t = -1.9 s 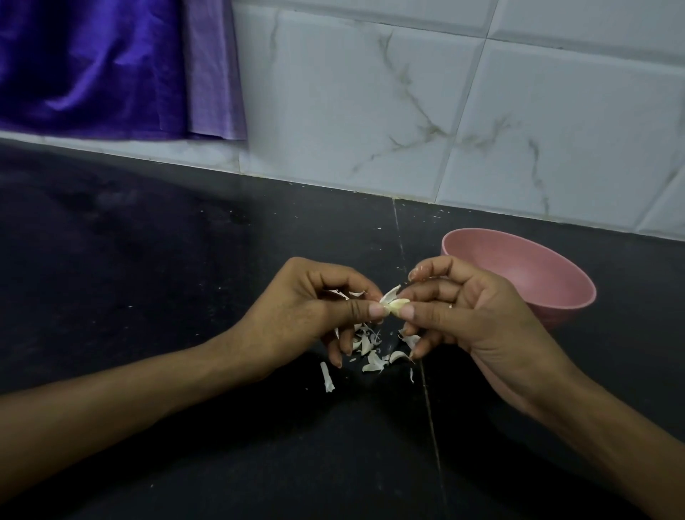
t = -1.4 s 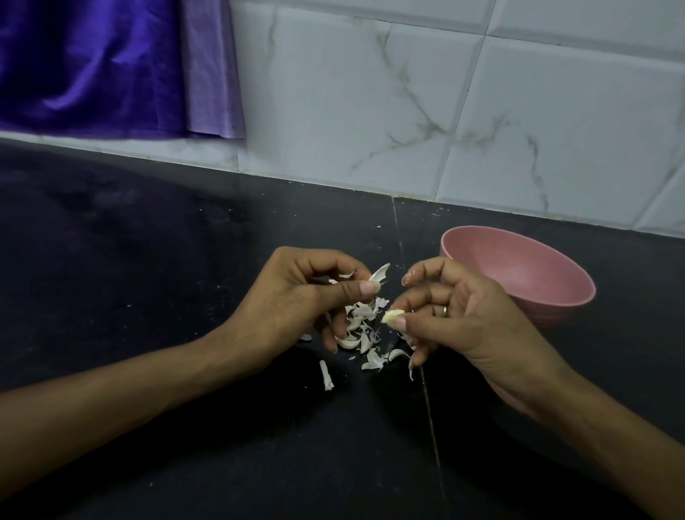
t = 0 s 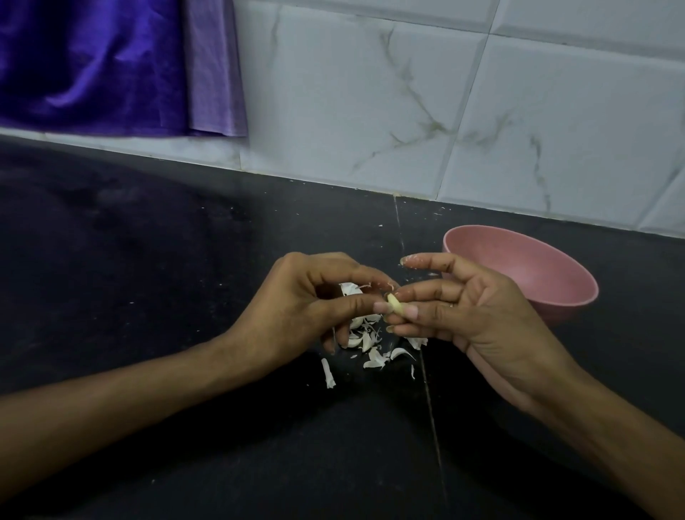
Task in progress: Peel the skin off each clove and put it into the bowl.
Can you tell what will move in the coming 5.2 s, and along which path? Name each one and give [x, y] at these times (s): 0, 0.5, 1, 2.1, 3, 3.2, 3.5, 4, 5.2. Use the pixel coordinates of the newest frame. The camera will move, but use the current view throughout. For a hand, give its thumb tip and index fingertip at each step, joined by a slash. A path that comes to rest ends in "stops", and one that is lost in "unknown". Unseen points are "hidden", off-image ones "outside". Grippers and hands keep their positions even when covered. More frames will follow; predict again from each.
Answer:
pale yellow garlic clove: [395, 303] [392, 317] [399, 301] [392, 309] [404, 298] [406, 295] [407, 299] [410, 300] hidden
left hand: [386, 307]/[396, 290] [380, 303]/[387, 298] [378, 293]/[378, 288] [388, 305]/[394, 319] [374, 298]/[367, 292] [377, 290]/[353, 288] [355, 284]/[377, 254] [356, 279]/[340, 281] [463, 264]/[403, 274]
right hand: [404, 312]/[398, 261] [400, 325]/[387, 276] [412, 316]/[395, 275] [387, 325]/[384, 295] [406, 313]/[405, 293] [406, 310]/[407, 289] [401, 307]/[411, 295] [394, 306]/[401, 298] [572, 252]/[537, 235]

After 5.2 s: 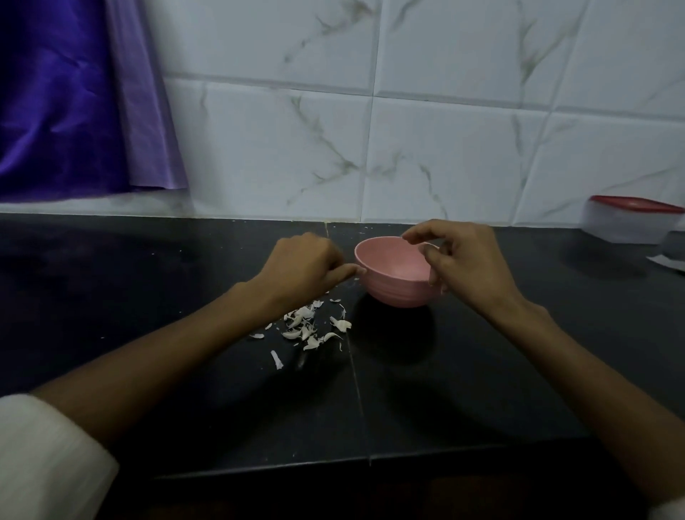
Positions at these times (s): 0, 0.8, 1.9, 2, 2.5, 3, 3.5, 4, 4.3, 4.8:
small whitish garlic clove: [341, 324] hidden hidden hidden [319, 296] [322, 286] [319, 292] [319, 297] [318, 298] [325, 279]
left hand: [363, 264]/[323, 277] [302, 294]/[308, 290] [304, 297]/[314, 288] [305, 295]/[312, 285] [306, 274]/[297, 295] [315, 281]/[319, 284] [318, 284]/[309, 287] [320, 285]/[310, 286] [318, 282]/[312, 286] [309, 271]/[298, 275]
right hand: [427, 245]/[405, 237] [331, 325]/[328, 324] [319, 318]/[314, 320] [322, 318]/[318, 320] [324, 299]/[326, 301] [325, 287]/[324, 278] [321, 297]/[314, 289] [322, 303]/[315, 296] [323, 301]/[314, 294] [327, 286]/[320, 278]

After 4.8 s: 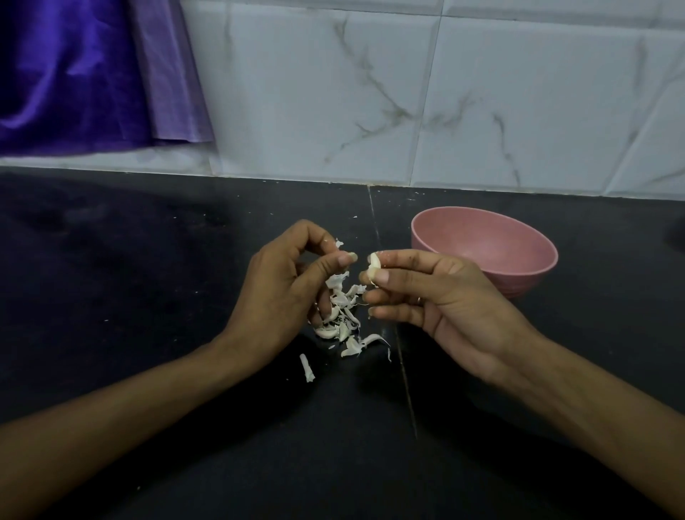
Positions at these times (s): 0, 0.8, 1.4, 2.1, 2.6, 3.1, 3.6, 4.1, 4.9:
left hand: [352, 254]/[337, 258] [372, 284]/[371, 272] [365, 276]/[378, 271] [365, 273]/[368, 288] [372, 274]/[383, 286] [365, 254]/[385, 270] [366, 269]/[377, 275] stops
right hand: [377, 278]/[366, 264] [379, 277]/[374, 266] [382, 272]/[373, 263] [378, 277]/[368, 270] [383, 269]/[371, 263] [388, 262]/[372, 254] [386, 265]/[365, 251] [377, 273]/[367, 261] [368, 289]/[360, 283]

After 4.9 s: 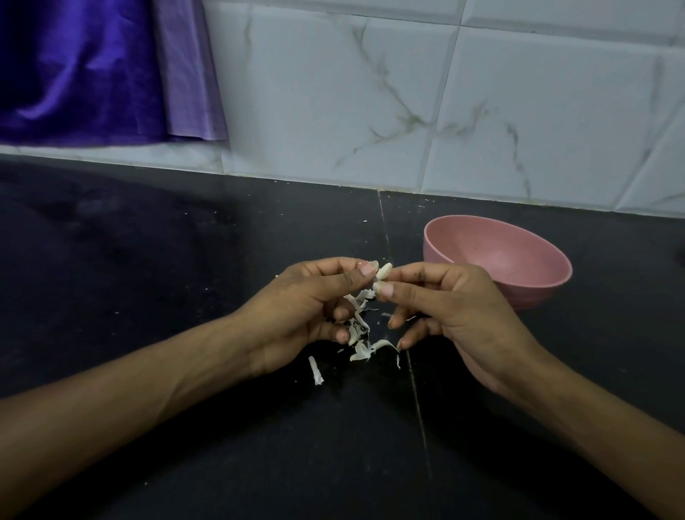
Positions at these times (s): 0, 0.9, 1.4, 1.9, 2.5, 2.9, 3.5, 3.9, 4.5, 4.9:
left hand: [378, 273]/[387, 277] [371, 270]/[376, 278] [383, 270]/[387, 281] [388, 267]/[392, 288] [377, 266]/[369, 285] [383, 270]/[368, 274] [398, 291]/[379, 284] [372, 285]/[375, 263] [385, 292]/[379, 274] [384, 284]/[382, 283]
right hand: [382, 294]/[372, 288] [385, 281]/[386, 271] [387, 285]/[384, 274] [389, 288]/[376, 282] [383, 292]/[359, 283] [382, 288]/[364, 283] [390, 276]/[378, 271] [392, 268]/[383, 275] [389, 276]/[376, 274] [388, 274]/[380, 276]

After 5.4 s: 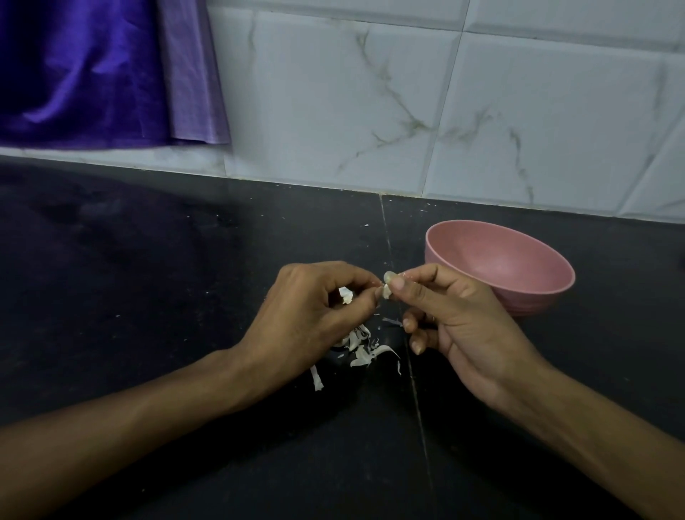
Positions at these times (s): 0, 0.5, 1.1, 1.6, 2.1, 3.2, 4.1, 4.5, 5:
left hand: [381, 291]/[383, 293] [365, 269]/[367, 278] [380, 274]/[345, 288] [372, 292]/[365, 280] [372, 286]/[383, 265] [383, 286]/[372, 279] [370, 282]/[366, 289] [381, 282]/[370, 284] [373, 274]/[369, 273]
right hand: [388, 286]/[388, 286] [384, 290]/[381, 291] [387, 292]/[378, 278] [384, 295]/[381, 276] [386, 295]/[364, 282] [388, 297]/[368, 292] [384, 307]/[364, 302] [383, 304]/[367, 298] [385, 292]/[366, 279]

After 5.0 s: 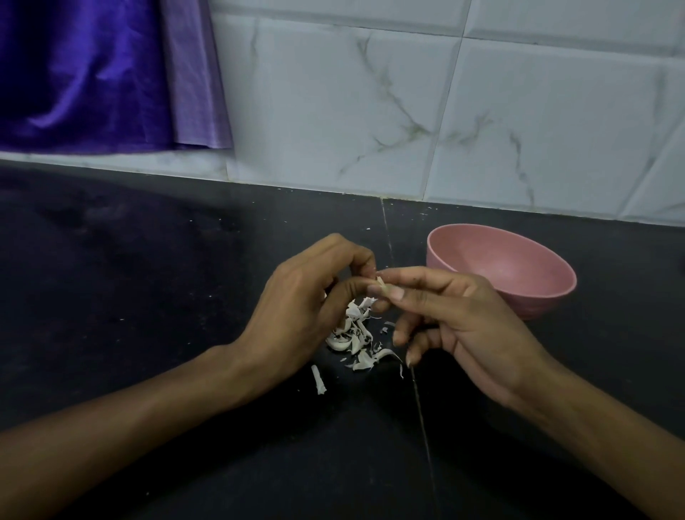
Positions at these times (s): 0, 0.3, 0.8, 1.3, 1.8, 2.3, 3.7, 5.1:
small whitish garlic clove: [382, 285] [388, 287] [397, 276] [394, 275] [390, 279] [393, 281] [389, 290] [379, 297]
left hand: [375, 277]/[371, 277] [383, 281]/[379, 277] [387, 289]/[369, 283] [378, 278]/[382, 275] [375, 277]/[383, 278] [379, 279]/[391, 281] [379, 283]/[385, 290] [380, 280]/[369, 282]
right hand: [388, 295]/[368, 282] [391, 296]/[370, 296] [399, 280]/[381, 275] [395, 285]/[388, 270] [395, 287]/[380, 273] [398, 291]/[384, 276] [398, 295]/[383, 287] [383, 309]/[372, 294]

